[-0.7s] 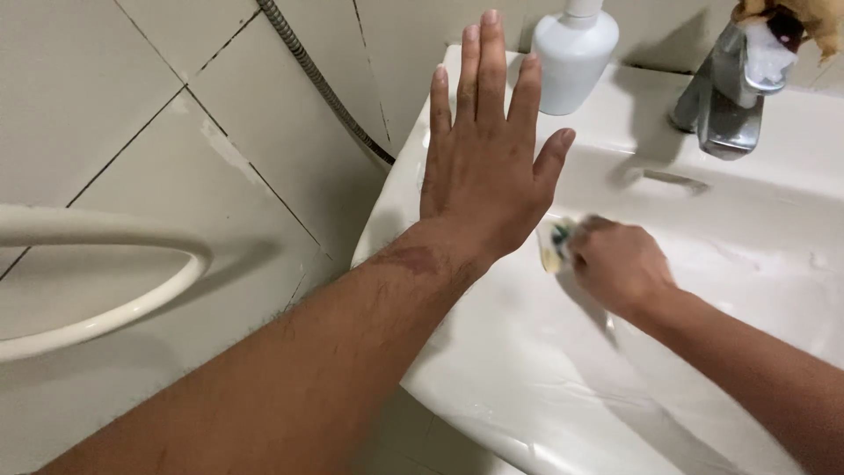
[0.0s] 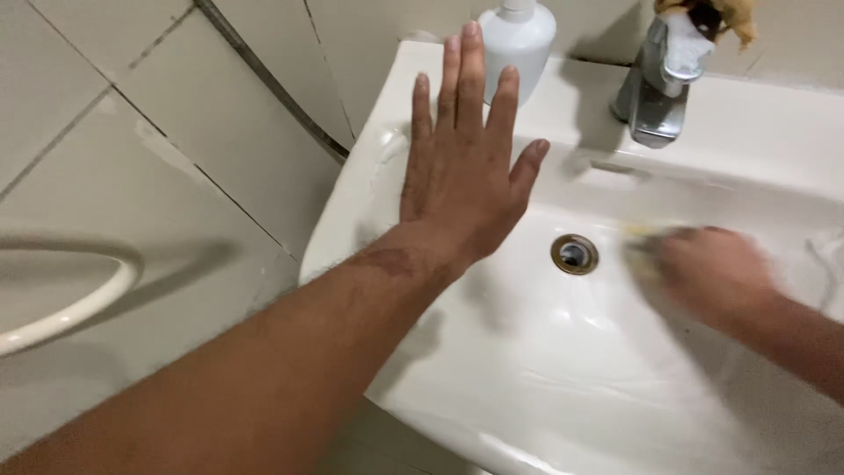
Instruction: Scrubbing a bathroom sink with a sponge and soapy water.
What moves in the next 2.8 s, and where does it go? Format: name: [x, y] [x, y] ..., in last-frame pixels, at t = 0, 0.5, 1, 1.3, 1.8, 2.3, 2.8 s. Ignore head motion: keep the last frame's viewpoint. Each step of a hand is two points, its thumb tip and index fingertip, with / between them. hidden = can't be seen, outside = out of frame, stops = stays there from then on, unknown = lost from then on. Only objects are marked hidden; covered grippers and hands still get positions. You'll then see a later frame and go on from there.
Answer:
yellow and green sponge: [642, 248] [505, 292] [507, 277] [649, 271] hidden hidden hidden
left hand: [541, 141]/[507, 62] [532, 146]/[499, 70] [523, 139]/[498, 74] [518, 146]/[486, 78] [520, 148]/[464, 72] [487, 147]/[434, 77] [410, 150]/[355, 80]
right hand: [645, 266]/[642, 249] [536, 305]/[543, 311] [535, 289]/[538, 293] [672, 295]/[678, 296] [473, 228]/[481, 236] [435, 260]/[451, 259] [394, 256]/[394, 255]

